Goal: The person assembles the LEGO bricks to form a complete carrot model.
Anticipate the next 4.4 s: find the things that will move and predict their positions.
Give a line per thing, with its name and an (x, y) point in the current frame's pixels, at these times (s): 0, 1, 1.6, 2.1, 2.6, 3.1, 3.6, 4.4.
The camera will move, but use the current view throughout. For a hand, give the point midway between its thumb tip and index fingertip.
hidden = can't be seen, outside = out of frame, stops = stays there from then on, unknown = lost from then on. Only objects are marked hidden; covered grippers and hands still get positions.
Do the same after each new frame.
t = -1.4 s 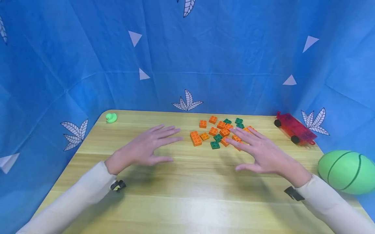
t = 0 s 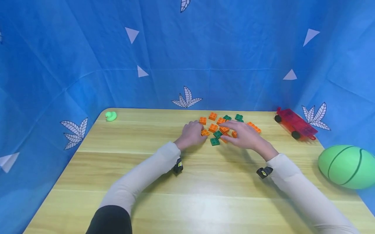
small orange square brick: (205, 133) (194, 167) stops
long orange brick: (195, 135) (195, 135) (194, 133) (207, 139) (203, 159) (198, 161) stops
left hand: (206, 136) (195, 167) stops
right hand: (221, 131) (201, 135) (198, 137) (207, 142) (204, 162) (199, 165) stops

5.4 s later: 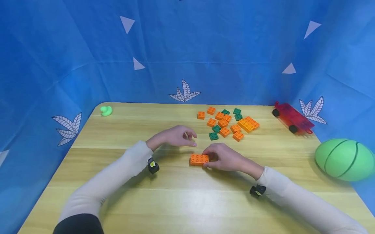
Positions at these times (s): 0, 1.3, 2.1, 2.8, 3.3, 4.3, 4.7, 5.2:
long orange brick: (251, 122) (253, 122) (249, 123) (214, 145) (209, 152) (208, 155) stops
left hand: (198, 142) (199, 160) stops
right hand: (203, 161) (254, 123) (244, 124) (210, 147) (205, 154) (203, 158) (203, 156) (244, 124)

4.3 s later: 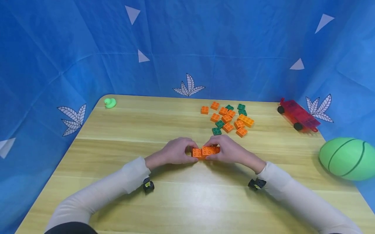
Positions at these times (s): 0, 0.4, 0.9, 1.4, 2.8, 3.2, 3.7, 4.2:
long yellow-orange brick: (246, 120) (246, 120) (246, 120) (246, 120) (191, 146) (190, 149) stops
right hand: (205, 154) (206, 151) (248, 120) (248, 121) (195, 147) (194, 150) (194, 152) (194, 153)

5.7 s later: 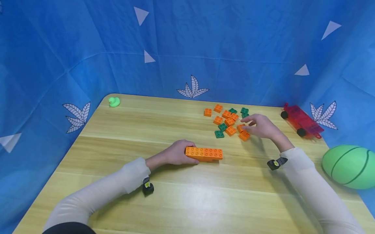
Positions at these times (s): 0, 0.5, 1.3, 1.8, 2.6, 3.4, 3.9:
long orange brick: (213, 154) (213, 153) (214, 154) (204, 150) (204, 150) (207, 151) (212, 152)
small orange square brick: (241, 128) (241, 127) (211, 131) (191, 149) (190, 150) (191, 149) (189, 146)
right hand: (241, 125) (239, 127) (212, 131) (191, 149) (190, 150) (193, 150) (243, 133)

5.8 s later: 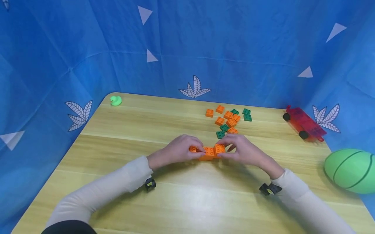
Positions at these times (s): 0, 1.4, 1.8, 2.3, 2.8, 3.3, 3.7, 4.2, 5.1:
small orange square brick: (233, 131) (233, 131) (233, 131) (233, 131) (232, 132) (231, 127) (206, 145) (204, 147) (204, 148)
right hand: (217, 151) (216, 151) (217, 150) (217, 150) (231, 130) (228, 129) (205, 146) (203, 148) (211, 140)

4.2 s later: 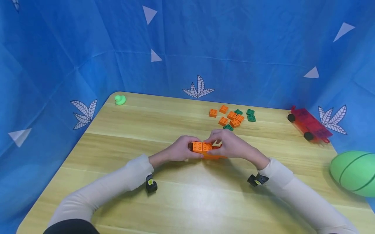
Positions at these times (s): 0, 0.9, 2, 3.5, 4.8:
small orange square brick: hidden (225, 151) (225, 149) (221, 144) (223, 148)
small orange square brick: (235, 123) (235, 123) (236, 126) (213, 145) (214, 146)
right hand: (207, 148) (215, 140) (233, 128) (213, 146) (224, 120)

